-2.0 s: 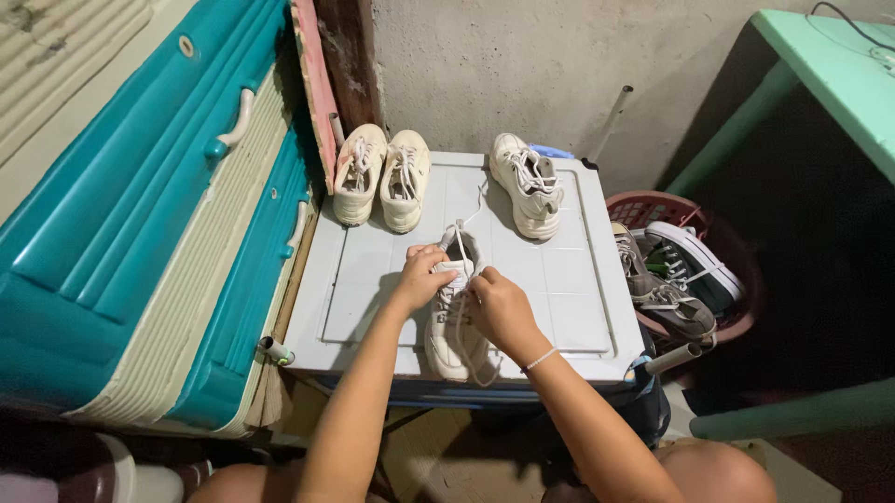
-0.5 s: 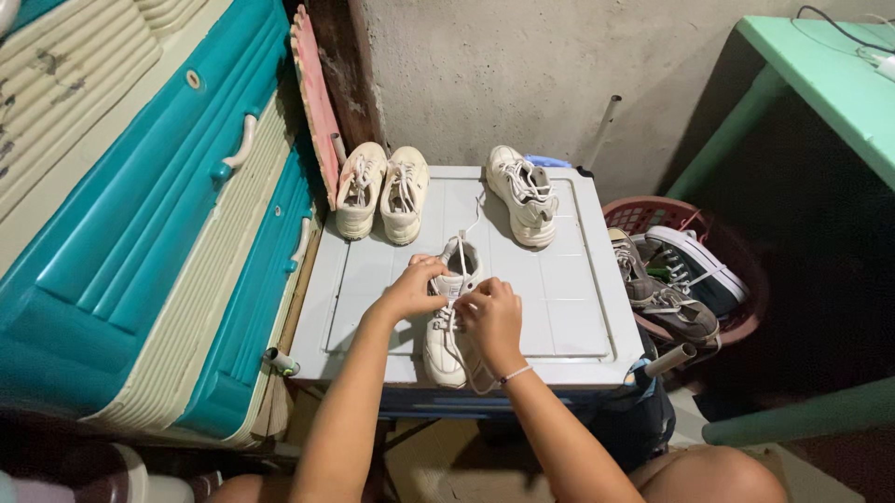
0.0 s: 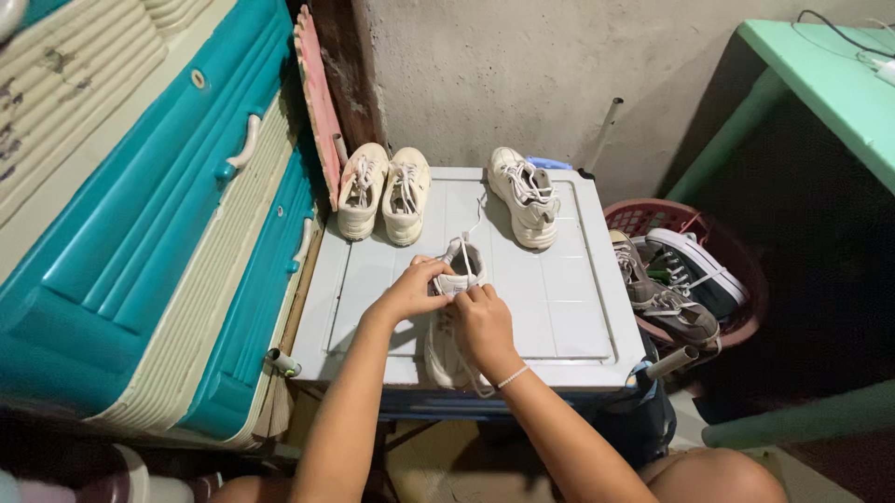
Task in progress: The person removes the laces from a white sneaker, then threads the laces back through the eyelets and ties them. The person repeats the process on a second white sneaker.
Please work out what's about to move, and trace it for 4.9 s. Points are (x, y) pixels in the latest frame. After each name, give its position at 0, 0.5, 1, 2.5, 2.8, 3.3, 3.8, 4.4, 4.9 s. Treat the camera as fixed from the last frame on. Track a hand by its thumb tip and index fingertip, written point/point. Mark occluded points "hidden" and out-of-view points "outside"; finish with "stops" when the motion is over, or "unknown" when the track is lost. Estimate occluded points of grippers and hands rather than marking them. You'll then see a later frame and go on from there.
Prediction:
white sneaker: (453, 316) (457, 319) (462, 311) (493, 369) (483, 326) (476, 318) (469, 312) (481, 304) (484, 300)
white shoelace: (460, 293) (470, 292) (458, 290) hidden (465, 318) (467, 309) (459, 304) (464, 301) (466, 298)
right hand: (456, 311)/(459, 308) (470, 315)/(468, 307) (469, 317)/(464, 303) (270, 315)/(228, 280) (454, 288)/(445, 286) (489, 305)/(484, 299) (465, 312)/(473, 315) stops

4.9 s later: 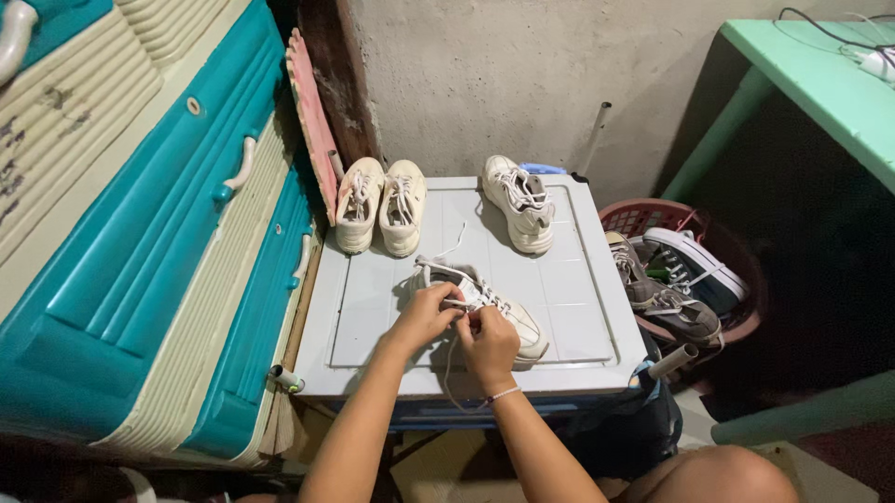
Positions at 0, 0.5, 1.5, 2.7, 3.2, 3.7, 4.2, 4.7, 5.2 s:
white sneaker: (484, 309) (484, 307) (477, 313) (472, 346) (476, 351) (470, 344) (459, 347) (445, 349) (451, 351)
white shoelace: (466, 307) (464, 305) (458, 308) (469, 304) (468, 313) (455, 297) (453, 308) (448, 301) (453, 298)
left hand: (459, 312)/(460, 301) (458, 310)/(457, 298) (451, 310)/(457, 304) (456, 338)/(454, 316) (460, 314)/(453, 312) (447, 302)/(445, 300) (436, 298)/(437, 296) (439, 289)/(438, 289) (443, 292)/(443, 289)
right hand: (463, 316)/(474, 321) (462, 313)/(474, 318) (464, 302)/(472, 307) (481, 203)/(470, 210) (475, 309)/(482, 297) (460, 313)/(461, 308) (473, 298)/(473, 298) (463, 297)/(460, 301) (470, 295)/(472, 291)

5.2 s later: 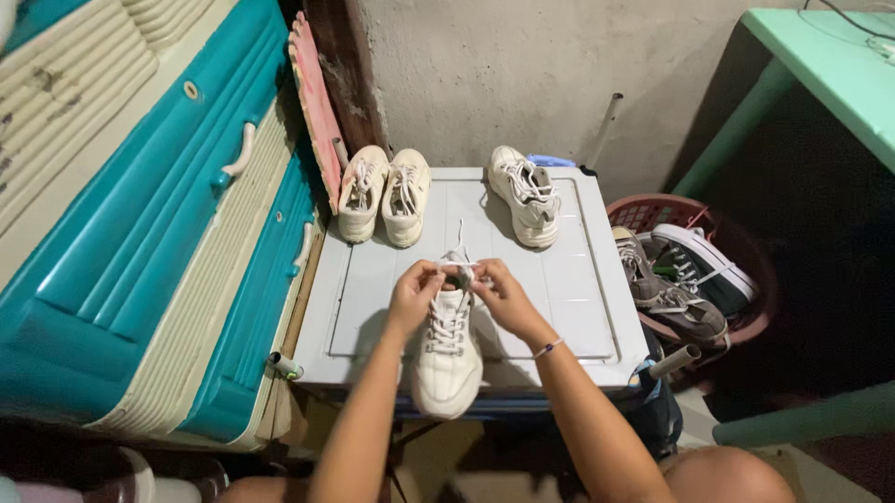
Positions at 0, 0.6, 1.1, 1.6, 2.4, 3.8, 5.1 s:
white sneaker: (449, 340) (462, 341) stops
white shoelace: (453, 286) (471, 303) (479, 304) (460, 313) stops
left hand: (443, 280)/(443, 277) (449, 175)/(460, 173) (464, 138)/(487, 149) (452, 211)/(454, 149) (448, 311)/(450, 302) stops
right hand: (470, 284)/(472, 279) (570, 198)/(559, 219) (633, 133)/(610, 144) (573, 156)/(551, 152) (454, 325)/(457, 318) (442, 321)/(454, 324) (455, 327)/(457, 317)

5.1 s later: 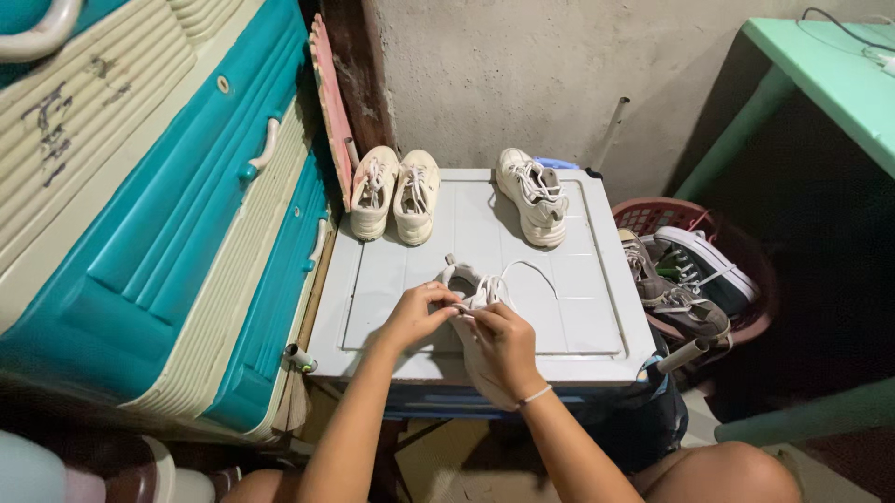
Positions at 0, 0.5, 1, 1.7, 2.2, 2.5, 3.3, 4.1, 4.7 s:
white sneaker: (482, 333) (496, 292) (508, 280) (506, 283) (505, 282) (503, 284) (496, 322) (456, 335) (473, 345)
white shoelace: (473, 302) (485, 282) (491, 279) (488, 279) (487, 280) (487, 276) (467, 293) (454, 303) (484, 299)
left hand: (455, 314)/(460, 303) (472, 287)/(469, 280) (483, 287)/(480, 280) (480, 290)/(479, 279) (474, 294)/(479, 283) (471, 297)/(479, 285) (449, 304)/(445, 281) (422, 295)/(424, 271) (474, 294)/(481, 285)
right hand: (467, 322)/(470, 313) (497, 295)/(501, 285) (497, 293)/(499, 288) (486, 290)/(494, 294) (483, 292)/(491, 289) (478, 297)/(495, 284) (465, 289)/(470, 290) (504, 244)/(487, 241) (583, 279)/(565, 276)

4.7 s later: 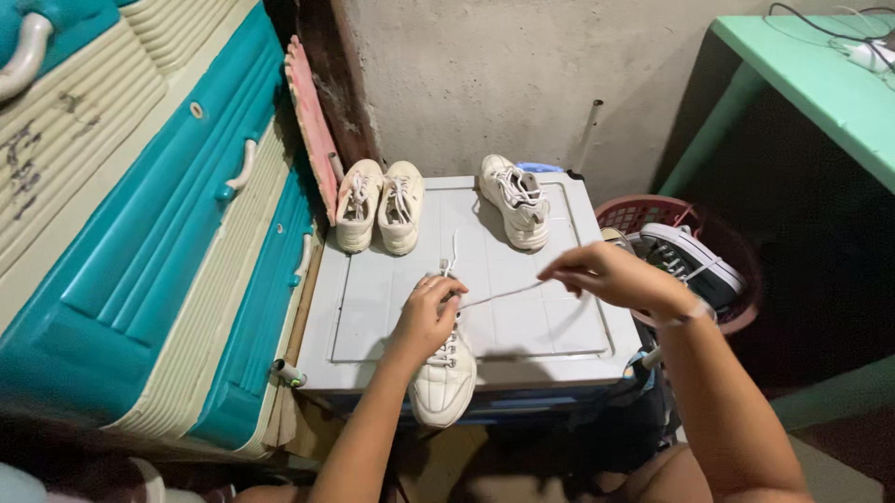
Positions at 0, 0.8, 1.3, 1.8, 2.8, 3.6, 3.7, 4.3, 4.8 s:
white shoelace: (463, 307) (458, 319) (460, 327) (461, 323) (449, 311) (435, 255) (443, 273) (440, 296) (445, 291)
left hand: (453, 302)/(460, 293) (450, 315)/(449, 313) (454, 320)/(452, 314) (456, 321)/(454, 315) (441, 307)/(445, 305) (375, 78)/(375, 78) (406, 86)/(408, 81) (434, 308)/(428, 297) (436, 287)/(433, 285)
right hand: (559, 282)/(542, 280) (546, 327)/(542, 317) (470, 327)/(473, 321) (471, 323)/(471, 319) (450, 333)/(451, 299) (468, 316)/(461, 306) (452, 313)/(462, 307) (454, 301)/(457, 296) (458, 283)/(461, 277)

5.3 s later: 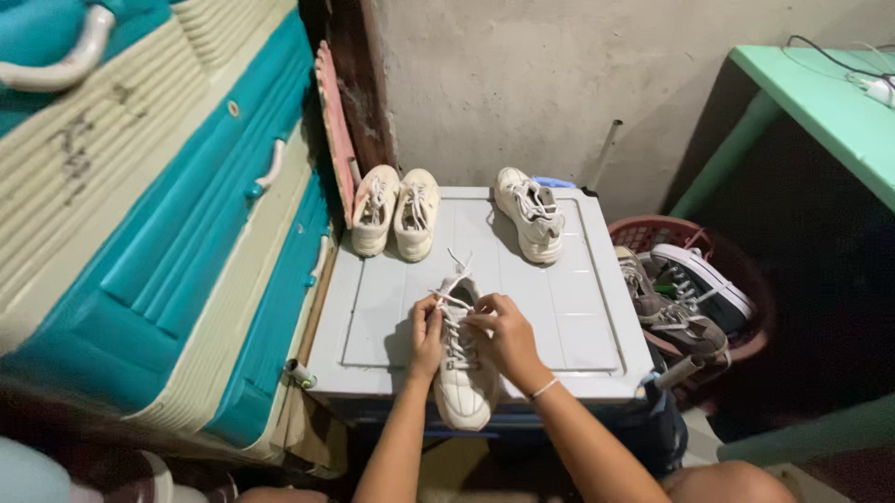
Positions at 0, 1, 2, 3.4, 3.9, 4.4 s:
white shoelace: (460, 321) (456, 316) (458, 295) (458, 316) stops
left hand: (438, 314)/(440, 306) (442, 308)/(440, 304) (467, 219)/(477, 222) (432, 319)/(438, 295) (431, 305)/(434, 301) (410, 294)/(417, 307)
right hand: (469, 331)/(464, 321) (634, 261)/(614, 250) (456, 289)/(454, 303) (507, 316)/(499, 287) (482, 323)/(480, 316) (503, 295)/(488, 299)

